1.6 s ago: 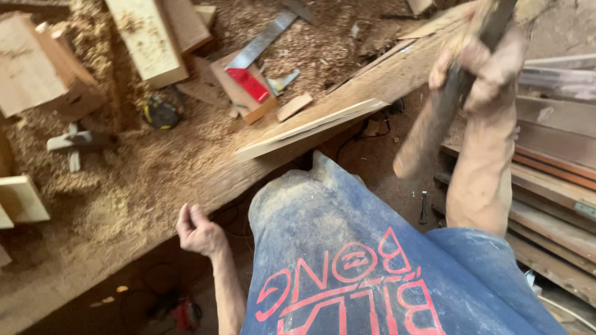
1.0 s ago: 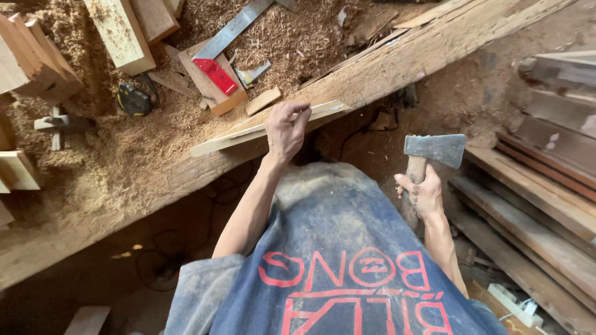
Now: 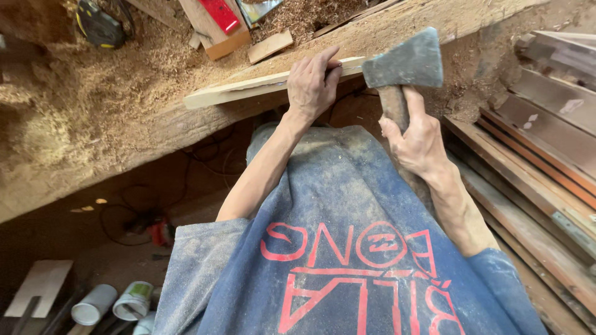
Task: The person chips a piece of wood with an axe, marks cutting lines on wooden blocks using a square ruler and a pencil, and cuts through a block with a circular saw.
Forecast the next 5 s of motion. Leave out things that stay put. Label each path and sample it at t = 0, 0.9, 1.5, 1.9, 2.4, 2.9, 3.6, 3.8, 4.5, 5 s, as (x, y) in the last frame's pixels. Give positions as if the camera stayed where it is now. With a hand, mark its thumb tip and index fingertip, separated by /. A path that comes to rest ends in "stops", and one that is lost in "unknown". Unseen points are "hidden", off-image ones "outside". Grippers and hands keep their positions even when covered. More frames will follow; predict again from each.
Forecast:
axe with wooden handle: (395, 107) (368, 92) (393, 93) (408, 105) (403, 104) (368, 98) (373, 90) (370, 93) (370, 93) (368, 97)
pale wooden board with beveled end: (275, 84) (260, 80) (270, 80) (277, 81) (274, 81) (263, 80) stops
left hand: (338, 69)/(335, 47) (339, 68)/(330, 34) (340, 72)/(334, 38) (334, 85)/(328, 58) (333, 78)/(324, 67) (332, 79)/(323, 71) (329, 76)/(322, 70) stops
right hand: (384, 120)/(403, 82) (362, 110)/(376, 73) (383, 109)/(402, 77) (396, 121)/(420, 92) (389, 120)/(413, 90) (361, 117)/(374, 81) (366, 110)/(378, 72) (364, 112)/(373, 79) (367, 111)/(372, 82) (367, 117)/(372, 89)

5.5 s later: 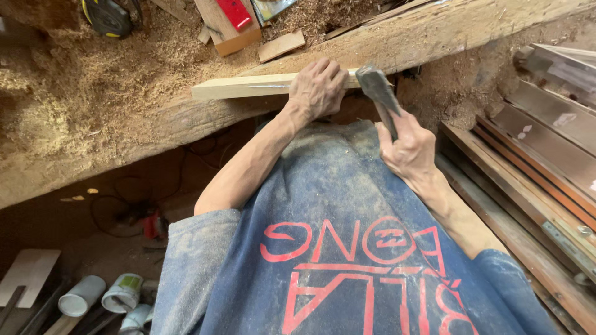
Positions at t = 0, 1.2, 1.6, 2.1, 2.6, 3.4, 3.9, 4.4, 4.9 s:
axe with wooden handle: (385, 108) (382, 112) (376, 107) (416, 122) (402, 117) (362, 107) (376, 76) (375, 39) outside
left hand: (342, 84)/(338, 76) (341, 85)/(338, 75) (342, 84)/(338, 75) (330, 83)/(327, 71) (319, 105)/(311, 79) (307, 92)/(270, 47) (308, 92)/(272, 48) (228, 111)/(203, 106) (210, 121)/(197, 117)
right hand: (379, 126)/(389, 98) (378, 128)/(388, 102) (374, 123)/(383, 97) (403, 129)/(422, 111) (391, 127)/(411, 104) (359, 119)/(365, 93) (373, 88)/(376, 61) unknown

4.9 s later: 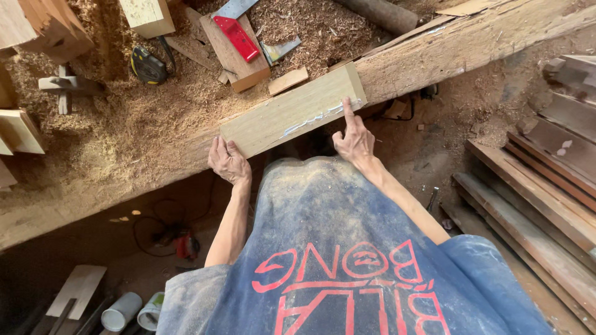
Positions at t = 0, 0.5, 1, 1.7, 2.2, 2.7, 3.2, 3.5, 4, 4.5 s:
pale wooden board with beveled end: (293, 111) (293, 111) (286, 126) (226, 158) (236, 154) (309, 125) (357, 110) (364, 103) (358, 99) (301, 111)
left hand: (232, 140)/(221, 136) (229, 137)/(219, 134) (229, 137)/(220, 134) (222, 130)/(211, 125) (224, 139)/(216, 135) (229, 158)/(223, 157) (243, 156)/(236, 156) (244, 153)/(237, 153) (246, 153)/(240, 152) (228, 109)/(197, 125)
right hand: (344, 135)/(351, 96) (330, 145)/(325, 111) (354, 136)/(360, 103) (291, 159)/(278, 130) (339, 139)/(350, 109) (340, 126)/(342, 91) (347, 129)/(347, 95) (354, 120)/(361, 86) (352, 123)/(348, 95) (449, 20)/outside

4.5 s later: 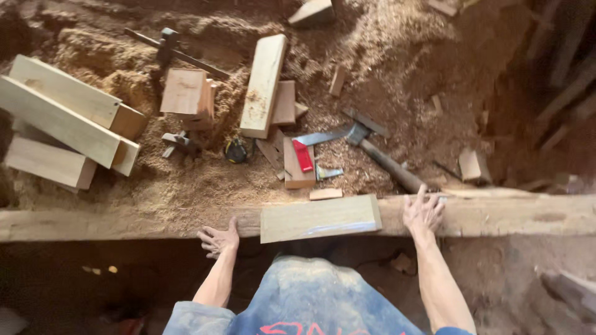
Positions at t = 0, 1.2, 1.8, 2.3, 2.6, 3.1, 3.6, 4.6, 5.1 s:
pale wooden board with beveled end: (319, 219) (319, 219) (319, 219) (319, 219) (301, 211) (346, 226) (360, 250) (323, 205) (314, 195)
left hand: (234, 218)/(202, 224) (247, 283)/(242, 281) (211, 243)/(206, 251) (208, 235)/(201, 236) (258, 242)/(231, 217) (280, 268)/(288, 224) (287, 284)/(302, 251) (275, 203)/(277, 199) (323, 185)/(318, 176)
right hand: (406, 199)/(424, 184) (367, 244)/(375, 233) (359, 237)/(369, 226) (356, 242)/(362, 226) (350, 241)/(353, 240) (371, 258)/(368, 255) (359, 247)/(353, 231) (335, 226)/(335, 232) (395, 185)/(391, 185)

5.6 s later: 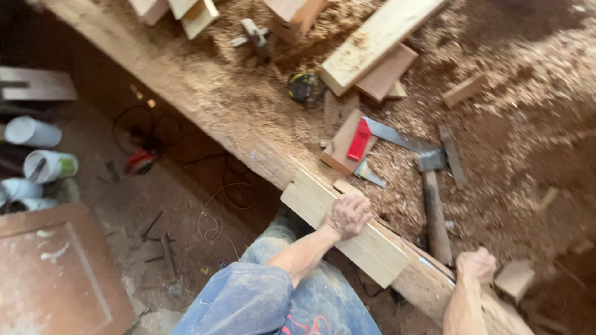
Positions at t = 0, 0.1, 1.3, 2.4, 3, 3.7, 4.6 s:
pale wooden board with beveled end: (345, 229) (346, 230) (316, 235) (334, 258) stops
steel square ruler with red handle: (388, 134) (388, 134) (352, 148) (343, 332) (323, 322) (330, 326) (309, 265)
dark pencil: hidden hidden hidden (315, 330) outside outside (352, 324)
left hand: (369, 216)/(368, 203) (369, 217)/(369, 203) (349, 229)/(350, 221) (292, 276)/(293, 267) (293, 266)/(292, 266) (293, 282)/(291, 266) (291, 183)/(289, 157)
right hand: (469, 254)/(482, 248) (474, 251)/(489, 247) (336, 162)/(351, 168) (291, 301)/(297, 295) outside/(388, 327) (388, 328)/(384, 325) (380, 301)/(375, 307)

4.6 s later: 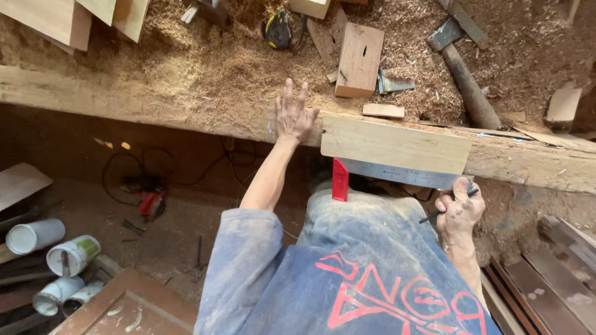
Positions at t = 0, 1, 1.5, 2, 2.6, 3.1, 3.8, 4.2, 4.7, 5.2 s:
steel square ruler with red handle: (380, 171) (391, 189) (421, 239) (382, 191) (403, 168) (400, 164) (392, 162) stops
dark pencil: (449, 206) (468, 218) (512, 250) (499, 242) (485, 236) (493, 226) (484, 195) (455, 165) (451, 165) (450, 164)
left hand: (318, 112)/(304, 86) (319, 182)/(328, 195) (355, 229)/(354, 227) (349, 169)/(339, 157) (378, 163)/(355, 129) (375, 156)/(356, 121) (369, 154)/(352, 117) stops
right hand: (464, 178)/(460, 186) (486, 196)/(478, 204) (541, 237)/(519, 232) (516, 215)/(504, 216) (516, 223)/(486, 216) (490, 214)/(498, 217) (468, 187)/(465, 179) (433, 165)/(433, 159) (429, 163)/(429, 158) (428, 163)/(428, 160)

